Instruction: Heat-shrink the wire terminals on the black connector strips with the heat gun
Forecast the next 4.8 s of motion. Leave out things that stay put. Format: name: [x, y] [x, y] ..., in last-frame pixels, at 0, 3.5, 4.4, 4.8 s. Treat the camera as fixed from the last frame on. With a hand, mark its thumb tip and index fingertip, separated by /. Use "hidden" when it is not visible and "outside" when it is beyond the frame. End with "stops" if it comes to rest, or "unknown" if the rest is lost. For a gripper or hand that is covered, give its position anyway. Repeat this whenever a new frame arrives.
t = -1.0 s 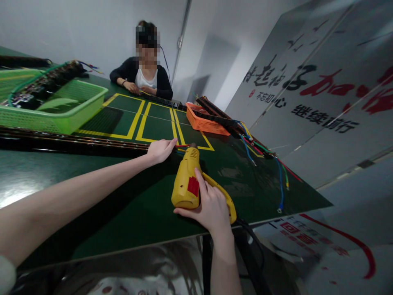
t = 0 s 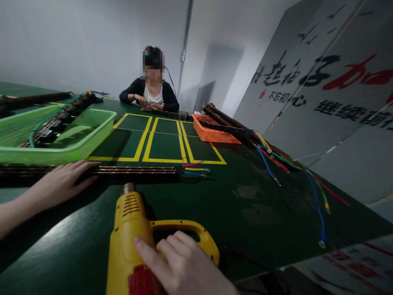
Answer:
yellow heat gun: [132, 246] [127, 224] [167, 245] [206, 240]
black connector strip with red, yellow and blue wires: [86, 174] [213, 126] stops
black connector strip with green wire and white tie: [61, 120] [117, 146] [95, 176] [96, 179]
left hand: [94, 178]/[99, 165] [100, 151]/[94, 139] [140, 173]/[149, 165] [170, 176]/[179, 171]
right hand: [146, 288]/[137, 241] [178, 211]/[181, 201] [207, 247]/[203, 237] [246, 239]/[238, 237]

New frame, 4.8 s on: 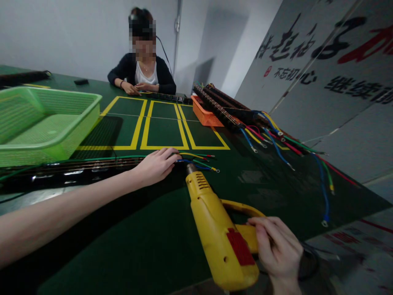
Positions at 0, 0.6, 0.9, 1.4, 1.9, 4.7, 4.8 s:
yellow heat gun: [216, 229] [203, 223] [206, 223] [229, 224] [230, 228] [218, 224] [229, 226]
black connector strip with green wire and white tie: [89, 171] [91, 172] [94, 171] [91, 170] [88, 172] [99, 180] [99, 176]
left hand: [173, 164]/[182, 159] [169, 163]/[180, 158] [170, 163]/[180, 158] [171, 166]/[180, 158] [169, 165]/[179, 158] [179, 197]/[192, 192] [179, 179]/[190, 171]
right hand: [257, 226]/[249, 224] [234, 226]/[225, 225] [236, 223]/[230, 222] [266, 225]/[260, 225] [271, 231]/[261, 232] [259, 230]/[254, 234] [271, 231]/[264, 235]

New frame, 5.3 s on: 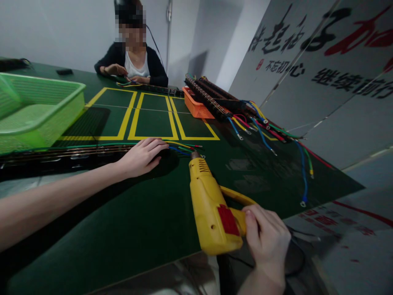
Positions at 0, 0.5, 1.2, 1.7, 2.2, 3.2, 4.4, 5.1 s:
yellow heat gun: [210, 205] [178, 202] [215, 209] [215, 206] [177, 202] [221, 204] [191, 205] [190, 203]
black connector strip with green wire and white tie: [81, 157] [77, 158] [70, 159] [72, 160] [73, 159] [67, 160] [76, 157] [73, 157]
left hand: [160, 157]/[170, 147] [157, 155]/[169, 146] [154, 153]/[169, 146] [154, 153]/[169, 147] [155, 153]/[170, 147] [160, 152]/[169, 147] [176, 145]/[176, 148] [176, 146]/[177, 148]
right hand: [248, 211]/[243, 215] [204, 210]/[202, 205] [247, 207]/[241, 209] [247, 210]/[241, 213] [200, 209]/[202, 208] [256, 207]/[249, 206] [227, 209]/[221, 212] [179, 263]/[201, 181]

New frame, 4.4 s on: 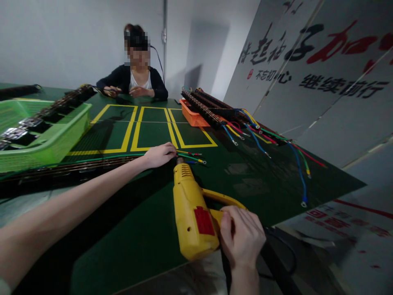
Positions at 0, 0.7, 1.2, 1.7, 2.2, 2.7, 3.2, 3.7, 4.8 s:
yellow heat gun: [192, 210] [190, 207] [216, 205] [185, 205] [175, 203] [199, 202] [184, 201] [168, 201] [178, 199]
left hand: [175, 153]/[176, 156] [175, 154]/[176, 156] [177, 151]/[177, 156] [178, 144]/[175, 151] stops
right hand: [226, 211]/[222, 215] [183, 266]/[200, 186] [212, 248]/[231, 188] [168, 254]/[200, 188] [157, 254]/[189, 186] [189, 238]/[213, 185] [164, 242]/[199, 184] [144, 251]/[183, 186] [155, 237]/[193, 183]

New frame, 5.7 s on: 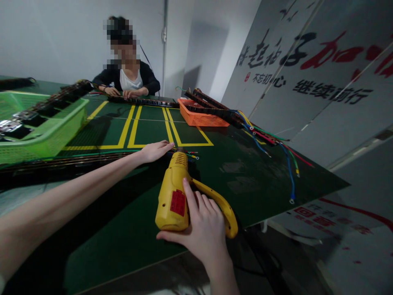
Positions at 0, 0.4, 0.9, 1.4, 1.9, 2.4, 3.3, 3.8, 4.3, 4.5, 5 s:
yellow heat gun: [174, 193] [196, 187] [174, 196] [171, 197] [171, 196] [149, 196] [182, 186] [162, 193] [154, 197] [164, 191] [185, 183]
black connector strip with green wire and white tie: [81, 166] [81, 165] [79, 165] [78, 164] [76, 165] [71, 167] [75, 165] [76, 165] [72, 166] stops
left hand: [174, 142]/[172, 148] [175, 142]/[172, 148] [173, 145]/[173, 150] [167, 147]/[166, 147] [167, 145]/[164, 148] [164, 140]/[164, 144] [163, 140]/[164, 144] [163, 139]/[164, 144] stops
right hand: [155, 238]/[188, 178] [180, 218]/[209, 175] [153, 238]/[190, 181] [148, 241]/[186, 181] [152, 246]/[185, 181] [126, 245]/[162, 183] [167, 223]/[196, 174] [143, 239]/[175, 182] [136, 245]/[167, 184] [148, 234]/[176, 180] [170, 218]/[198, 173]

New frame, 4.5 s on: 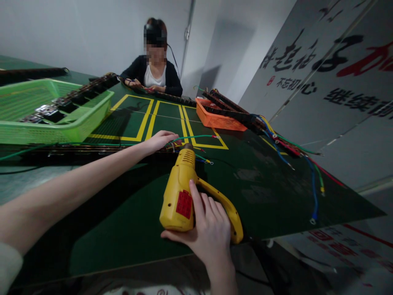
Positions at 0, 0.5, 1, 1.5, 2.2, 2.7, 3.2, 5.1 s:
yellow heat gun: [181, 190] [201, 185] [192, 188] [174, 193] [172, 190] [193, 190] [201, 192] [176, 198]
black connector strip with green wire and white tie: [97, 153] [97, 153] [97, 153] [97, 153] [95, 153] [98, 154] [104, 153] [106, 151]
right hand: [162, 230]/[193, 181] [183, 217]/[215, 176] [173, 224]/[206, 179] [153, 234]/[188, 183] [152, 232]/[186, 179] [175, 231]/[208, 180] [182, 225]/[217, 180] [281, 94]/[256, 113]

